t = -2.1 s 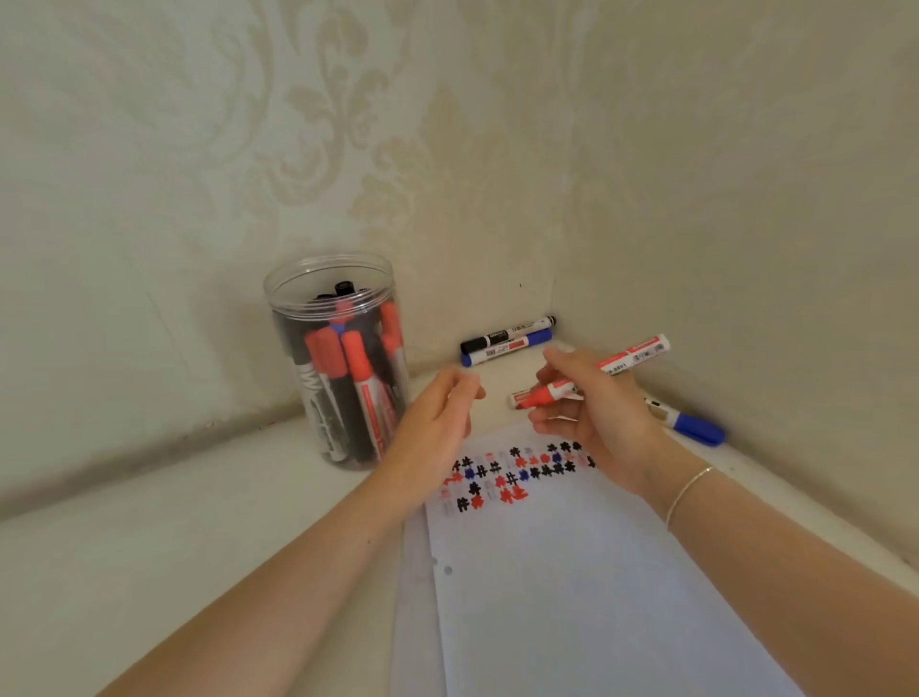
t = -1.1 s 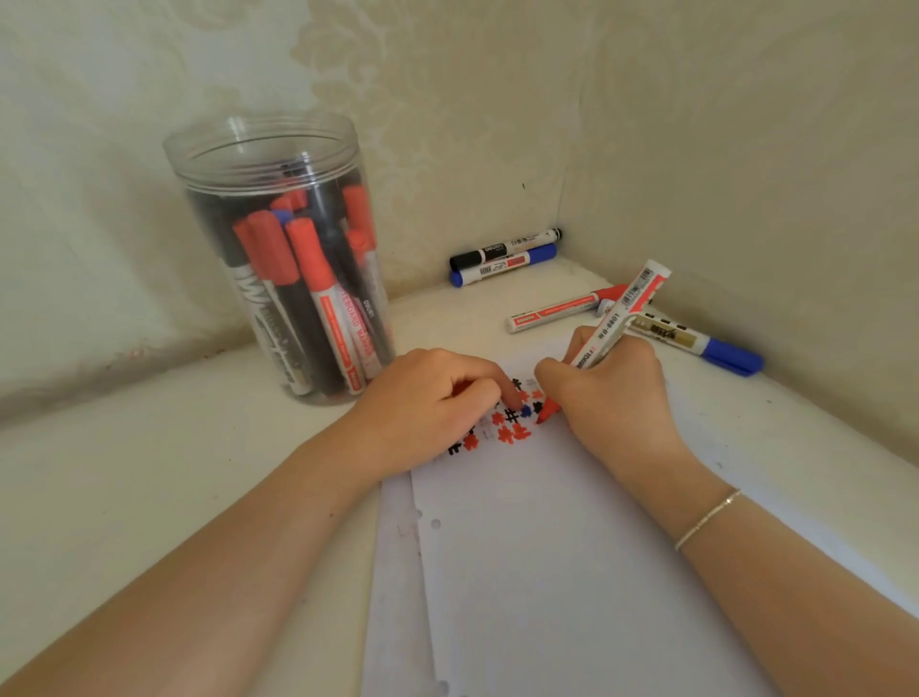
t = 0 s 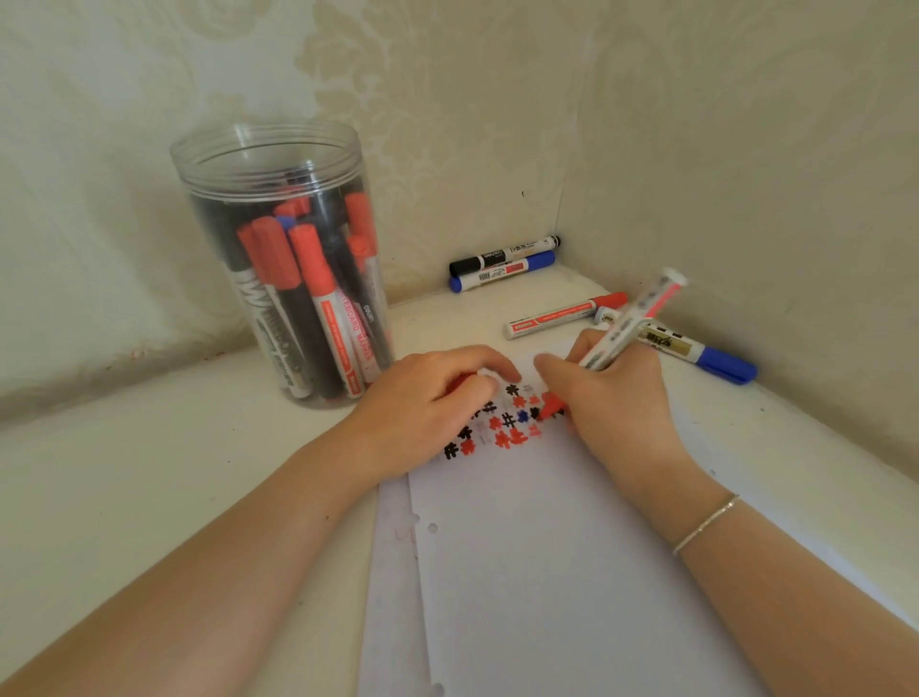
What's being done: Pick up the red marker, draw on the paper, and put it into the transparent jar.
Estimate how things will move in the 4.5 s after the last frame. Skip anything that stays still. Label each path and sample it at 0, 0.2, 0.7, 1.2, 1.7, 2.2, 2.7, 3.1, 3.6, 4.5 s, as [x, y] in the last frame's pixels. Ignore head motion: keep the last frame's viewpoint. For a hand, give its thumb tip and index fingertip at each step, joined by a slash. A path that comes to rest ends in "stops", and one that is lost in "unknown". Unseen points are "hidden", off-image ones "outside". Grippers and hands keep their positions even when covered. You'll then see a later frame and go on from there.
red marker: [615, 342] [647, 350] [585, 357] [536, 369] [546, 322] outside [314, 132] [293, 119] [334, 173] hidden
red marker cap: [458, 384] [470, 360] [482, 376] [460, 381] [471, 325] outside [290, 25] [268, 24] [325, 153] hidden
left hand: [491, 374]/[530, 379] [470, 371]/[499, 351] [491, 387]/[512, 366] [498, 371]/[511, 393] [519, 305]/[510, 280] outside [315, 52]/[311, 21] [288, 63]/[292, 62] [327, 181]/[329, 186] [349, 220]/[342, 192]
right hand: [539, 358]/[570, 376] [565, 311]/[570, 329] [538, 336]/[553, 353] [557, 319]/[563, 332] [562, 269]/[567, 324] [344, 83]/[315, 100] [342, 154]/[336, 184] [341, 156]/[338, 173] [346, 182]/[340, 176] [363, 203]/[347, 170]

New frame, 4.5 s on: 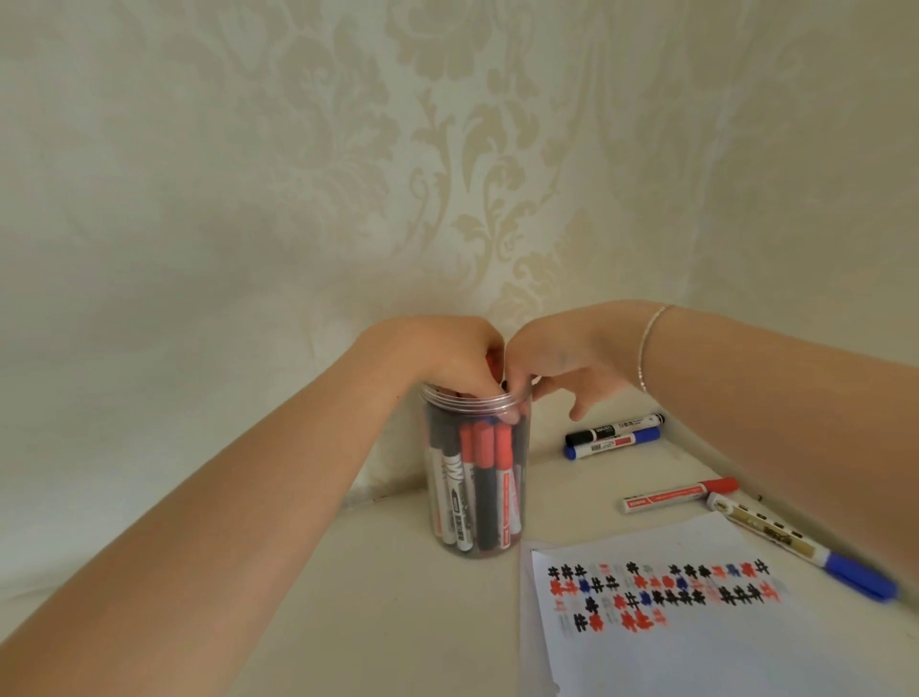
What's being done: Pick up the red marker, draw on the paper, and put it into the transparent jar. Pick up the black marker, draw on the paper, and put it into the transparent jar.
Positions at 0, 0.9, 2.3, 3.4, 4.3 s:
transparent jar of markers: [477, 463] [489, 459] [503, 465] [489, 452] [487, 444]
left hand: [520, 426]/[508, 397] [513, 418]/[537, 417] [517, 432]/[545, 434] [530, 374]/[520, 389] [574, 465]/[574, 422]
right hand: [528, 412]/[508, 376] [509, 476]/[473, 388] [504, 518]/[517, 391] [491, 456]/[506, 378] [624, 442]/[599, 428]

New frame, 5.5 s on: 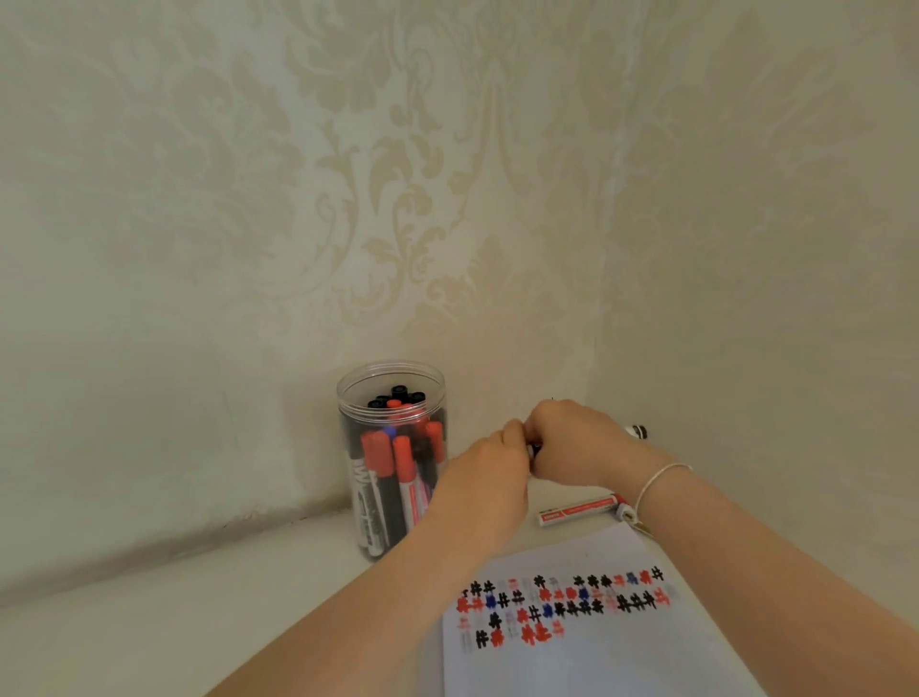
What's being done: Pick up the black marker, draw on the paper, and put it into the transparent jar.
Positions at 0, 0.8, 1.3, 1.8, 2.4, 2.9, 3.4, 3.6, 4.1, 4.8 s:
black marker: [586, 440] [562, 419] [631, 545] [627, 557] [621, 555] [623, 554] [612, 554] [655, 554] [627, 565] [560, 566]
black marker cap: [533, 450] [512, 511] [498, 553] [503, 584] [501, 583] [503, 583] [504, 582] [507, 575] [514, 578] [484, 562]
left hand: [512, 457]/[521, 427] [545, 444]/[524, 495] [515, 572]/[523, 562] [514, 589]/[539, 587] [513, 586]/[539, 586] [515, 584]/[538, 584] [518, 583]/[539, 583] [520, 575]/[543, 573] [536, 582]/[543, 567] [526, 539]/[522, 585]
right hand: [537, 450]/[540, 461] [503, 434]/[538, 455] [551, 526]/[580, 542] [580, 565]/[596, 572] [574, 565]/[595, 582] [572, 560]/[595, 579] [577, 564]/[602, 587] [580, 531]/[609, 565] [581, 530]/[590, 555] [584, 517]/[579, 540]

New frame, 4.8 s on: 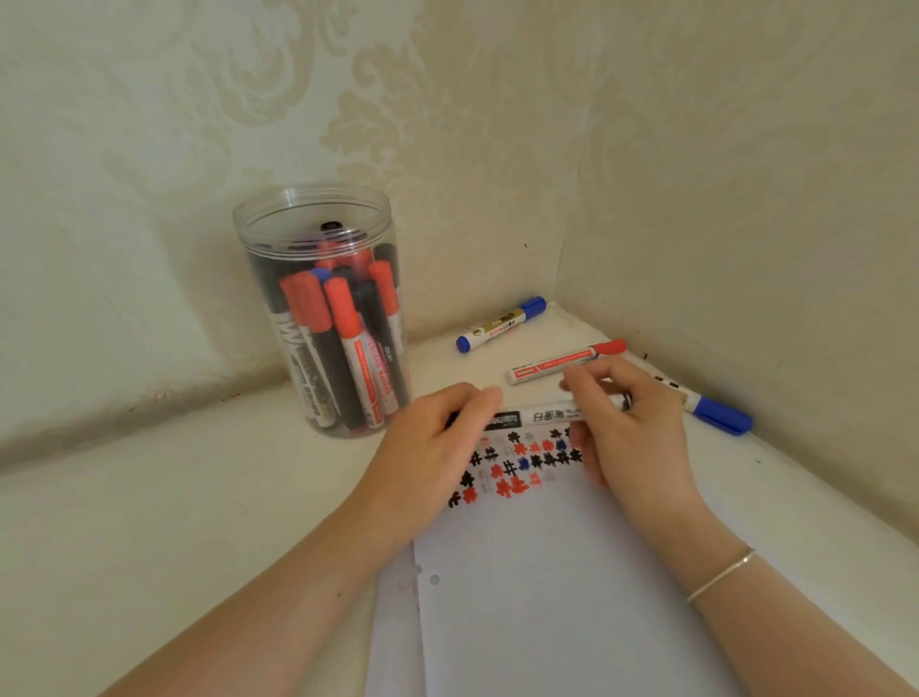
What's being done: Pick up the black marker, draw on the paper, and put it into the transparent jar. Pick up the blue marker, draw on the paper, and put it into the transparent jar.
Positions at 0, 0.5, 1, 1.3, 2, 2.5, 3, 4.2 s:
black marker: [546, 414] [494, 333] [312, 64] [336, 142] [363, 204] [354, 224] [362, 246] hidden
blue marker with gold label: [501, 325] [501, 325] [501, 325] [501, 325] [501, 325] [501, 325] [501, 325] [517, 285]
black marker cap: [454, 420] [412, 297] outside [297, 53] [366, 143] [356, 227] [362, 237] hidden
blue marker cap: [533, 308] [533, 308] [533, 308] [533, 308] [533, 308] [533, 308] [533, 308] [494, 333]
left hand: [502, 391]/[497, 440] [463, 292]/[433, 263] outside [328, 80]/[304, 30] [341, 225]/[352, 208] [351, 228]/[350, 179] [358, 238]/[348, 195] [527, 301]/[511, 295]
right hand: [567, 364]/[562, 389] [527, 356]/[520, 348] [311, 137]/[338, 130] [348, 213]/[360, 190] [356, 226]/[370, 209] [338, 177]/[340, 166] [347, 211]/[376, 233] [517, 249]/[526, 250]

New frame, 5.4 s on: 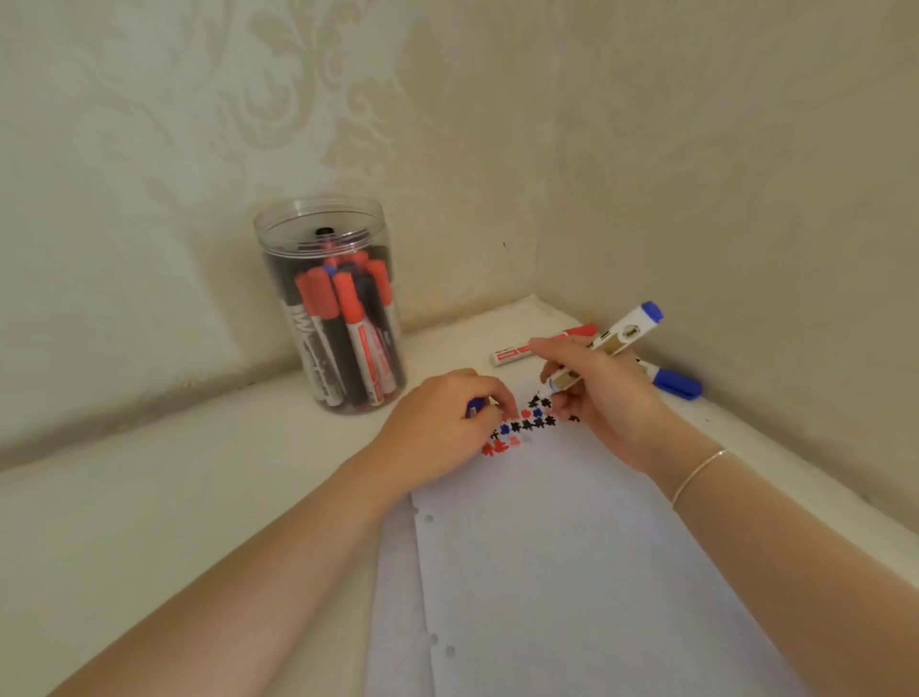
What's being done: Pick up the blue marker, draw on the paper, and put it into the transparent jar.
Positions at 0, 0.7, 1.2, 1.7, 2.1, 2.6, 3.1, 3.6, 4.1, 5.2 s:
blue marker with gold label: [603, 348] [587, 373] [586, 370] [595, 370] [620, 365] [575, 372] [531, 376] [521, 369] [450, 257] [350, 171]
blue marker cap: [475, 407] hidden hidden hidden [479, 407] [484, 399] [475, 397] [460, 381] [371, 260] [347, 123]
left hand: [493, 405]/[521, 414] [541, 470]/[530, 426] [542, 469]/[527, 423] [542, 468]/[531, 422] [527, 439]/[524, 373] [493, 407]/[510, 344] [517, 400]/[515, 380] [515, 361]/[499, 374] [435, 218]/[375, 201] [295, 123]/[321, 136]
right hand: [529, 346]/[548, 364] [548, 389]/[579, 389] [550, 389]/[582, 389] [553, 388]/[575, 388] [551, 360]/[574, 375] [541, 355]/[546, 368] [552, 345]/[563, 350] [522, 341]/[523, 360] [467, 288]/[462, 261] [342, 187]/[357, 158]

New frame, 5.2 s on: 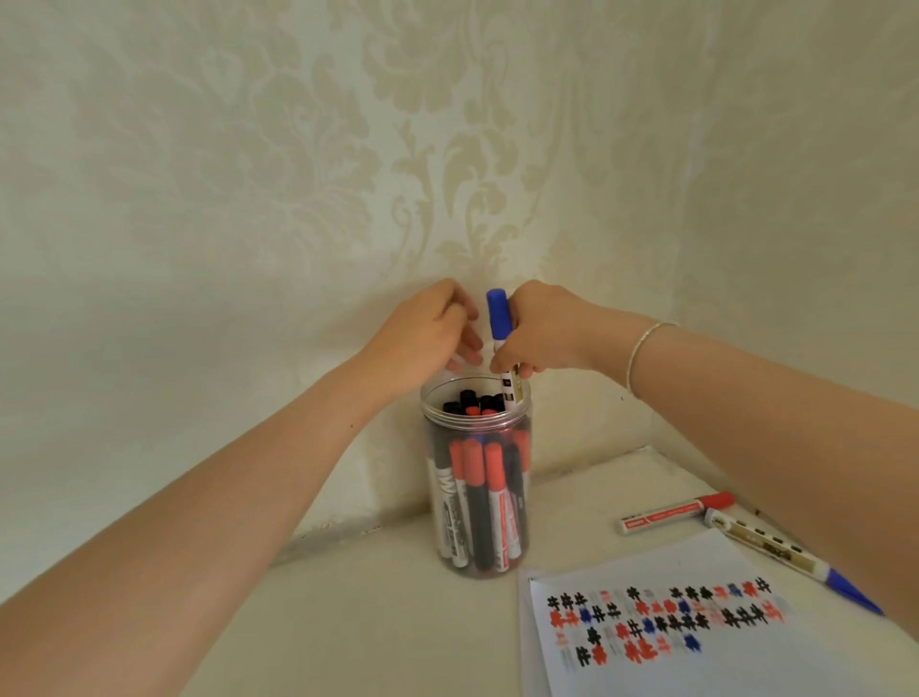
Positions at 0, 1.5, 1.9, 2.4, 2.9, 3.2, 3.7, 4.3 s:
blue marker with gold label: [507, 359] [565, 432] [547, 423] [542, 408] [571, 383] [610, 378] [611, 438] [687, 327]
transparent jar of markers: [478, 476] [505, 499] [500, 490] [495, 481] [521, 480] [517, 480] [558, 493] [521, 473]
blue marker cap: [500, 313] [591, 400] [571, 399] [566, 371] [618, 347] [657, 357] [651, 418] [776, 315]
left hand: [459, 316]/[480, 327] [563, 460]/[535, 412] [556, 450]/[511, 422] [494, 429]/[506, 431] [514, 445]/[528, 392] [543, 485]/[526, 407] [554, 499]/[558, 440] [556, 436]/[487, 410]
right hand: [492, 365]/[509, 344] [571, 443]/[551, 439] [539, 433]/[545, 424] [531, 388]/[553, 403] [573, 364]/[594, 381] [602, 347]/[627, 380] [585, 381]/[645, 424] [727, 245]/[705, 320]

